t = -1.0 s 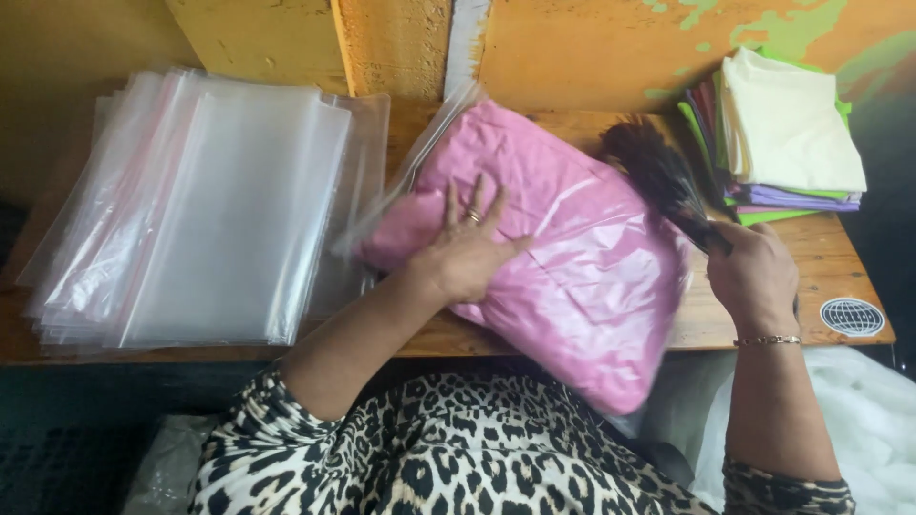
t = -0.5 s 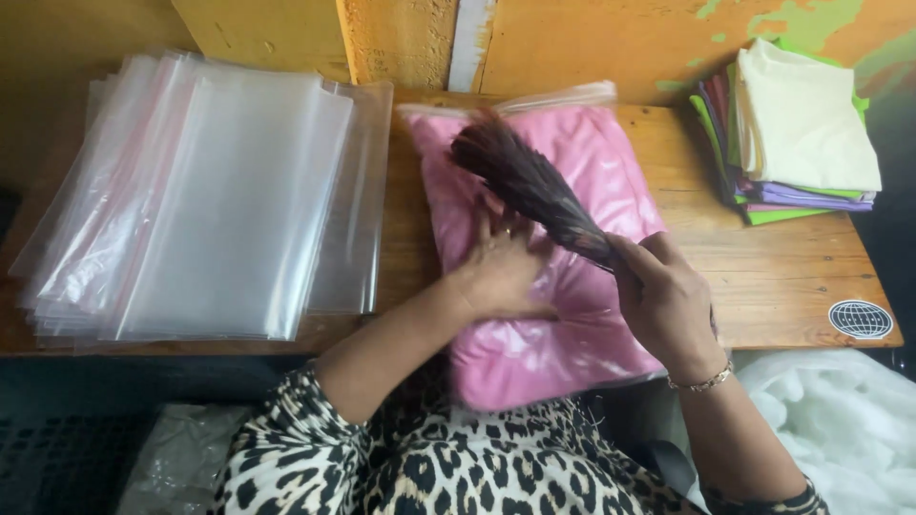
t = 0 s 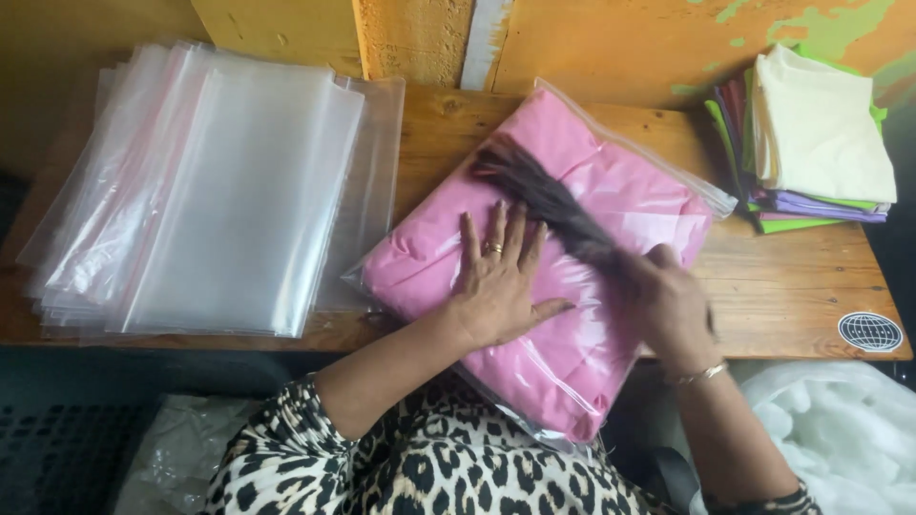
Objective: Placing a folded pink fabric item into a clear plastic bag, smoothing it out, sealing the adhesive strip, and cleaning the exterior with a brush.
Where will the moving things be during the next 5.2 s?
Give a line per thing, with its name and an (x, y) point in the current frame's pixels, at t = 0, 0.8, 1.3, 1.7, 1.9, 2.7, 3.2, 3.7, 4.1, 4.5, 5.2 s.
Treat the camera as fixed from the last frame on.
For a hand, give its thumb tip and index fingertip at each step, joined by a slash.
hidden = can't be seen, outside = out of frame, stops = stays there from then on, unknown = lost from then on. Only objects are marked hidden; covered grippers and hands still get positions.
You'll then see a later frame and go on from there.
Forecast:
pink folded fabric in clear plastic bag: (541, 260) (514, 235) (538, 249) (539, 248) (539, 248) (539, 248) (539, 248) (539, 248) (539, 248) (542, 239) (546, 232)
dark feather duster: (555, 206) (632, 160) (521, 164) (445, 182) (482, 172) (655, 178) (656, 190) (639, 200) (572, 232) (667, 232) (675, 337)
left hand: (572, 304)/(540, 224) (552, 293)/(522, 206) (539, 318)/(527, 231) (540, 322)/(514, 207) (534, 320)/(502, 202) (540, 285)/(514, 214) (543, 275)/(521, 212) (547, 273)/(520, 214) (548, 246)/(526, 208) (523, 165)/(511, 169) (529, 159)/(503, 132)
right hand: (610, 280)/(615, 252) (675, 216)/(664, 211) (582, 219)/(577, 203) (501, 269)/(499, 247) (544, 228)/(542, 209) (689, 241)/(678, 235) (691, 256)/(682, 251) (677, 279)/(670, 262) (641, 313)/(625, 282) (734, 304)/(730, 277) (791, 402)/(773, 372)

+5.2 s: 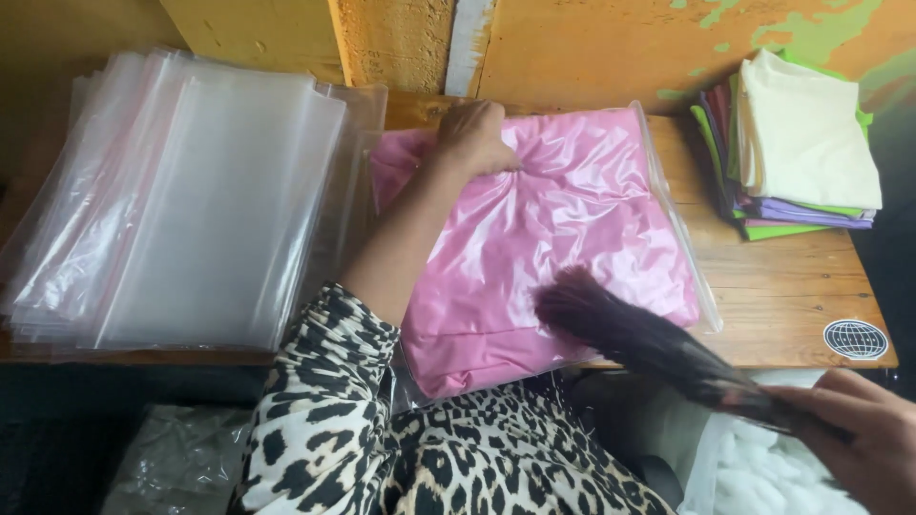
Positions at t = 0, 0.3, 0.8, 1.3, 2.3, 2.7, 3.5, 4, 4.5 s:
pink folded fabric in clear plastic bag: (535, 243) (571, 180) (517, 203) (507, 214) (500, 246) stops
dark feather duster: (666, 351) (641, 278) (567, 406) (624, 316) (522, 157) (597, 165) (691, 189) (613, 168) (494, 155)
left hand: (519, 169)/(493, 141) (621, 136)/(612, 117) (576, 290)/(545, 252) (493, 284)/(510, 209) (535, 285)/(505, 185) (535, 263)/(508, 191) (552, 278)/(518, 207) (552, 298)/(520, 212) (529, 299)/(499, 209)
right hand: (781, 419)/(763, 388) (722, 348)/(714, 322) (682, 450)/(652, 415) (706, 338)/(697, 315) (563, 224)/(558, 216) (628, 228)/(626, 224) (695, 259)/(703, 268) (650, 230)/(644, 211) (537, 200)/(531, 162)

